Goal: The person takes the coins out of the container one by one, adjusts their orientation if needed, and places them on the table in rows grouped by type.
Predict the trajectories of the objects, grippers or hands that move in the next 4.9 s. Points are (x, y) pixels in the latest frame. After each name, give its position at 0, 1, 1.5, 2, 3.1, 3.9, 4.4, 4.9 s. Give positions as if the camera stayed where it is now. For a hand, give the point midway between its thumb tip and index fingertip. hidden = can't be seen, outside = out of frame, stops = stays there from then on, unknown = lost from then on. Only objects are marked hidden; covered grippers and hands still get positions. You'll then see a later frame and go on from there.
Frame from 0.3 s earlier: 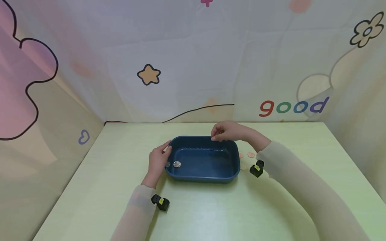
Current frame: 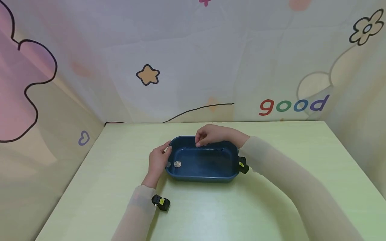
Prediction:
gold coin: (177, 164) (177, 164) (177, 164) (177, 163) (182, 151) (200, 149) (216, 151) (238, 150)
right hand: (199, 143) (182, 154) (180, 158) (179, 159) (186, 147) (203, 145) (218, 147) (239, 146)

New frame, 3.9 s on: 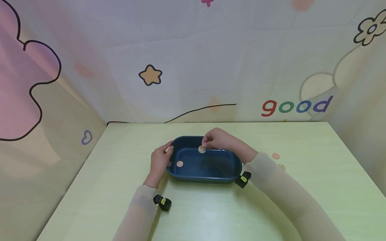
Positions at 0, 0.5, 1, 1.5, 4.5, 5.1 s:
gold coin: (201, 149) (218, 152) (240, 151) (265, 154) (294, 168) (294, 168)
right hand: (205, 145) (220, 147) (241, 147) (265, 150) (285, 152) (254, 143)

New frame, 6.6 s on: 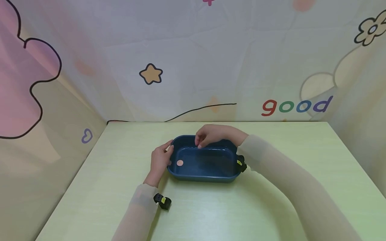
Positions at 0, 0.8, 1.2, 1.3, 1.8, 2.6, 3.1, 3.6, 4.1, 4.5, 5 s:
copper coin: (180, 163) (180, 163) (180, 163) (180, 163) (180, 163) (179, 165) (179, 164) (180, 162) (182, 160) (184, 153) (188, 145)
right hand: (200, 145) (188, 154) (184, 156) (183, 157) (182, 159) (182, 161) (181, 160) (183, 157) (186, 154) (187, 147) (191, 140)

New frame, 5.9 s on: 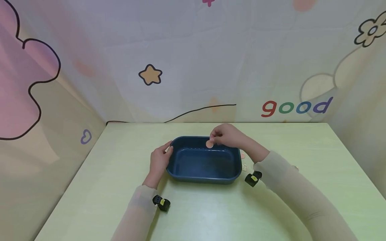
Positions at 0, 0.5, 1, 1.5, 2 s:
copper coin: (209, 144) (239, 145) (270, 149) hidden hidden
right hand: (213, 139) (240, 142) (269, 147) unknown

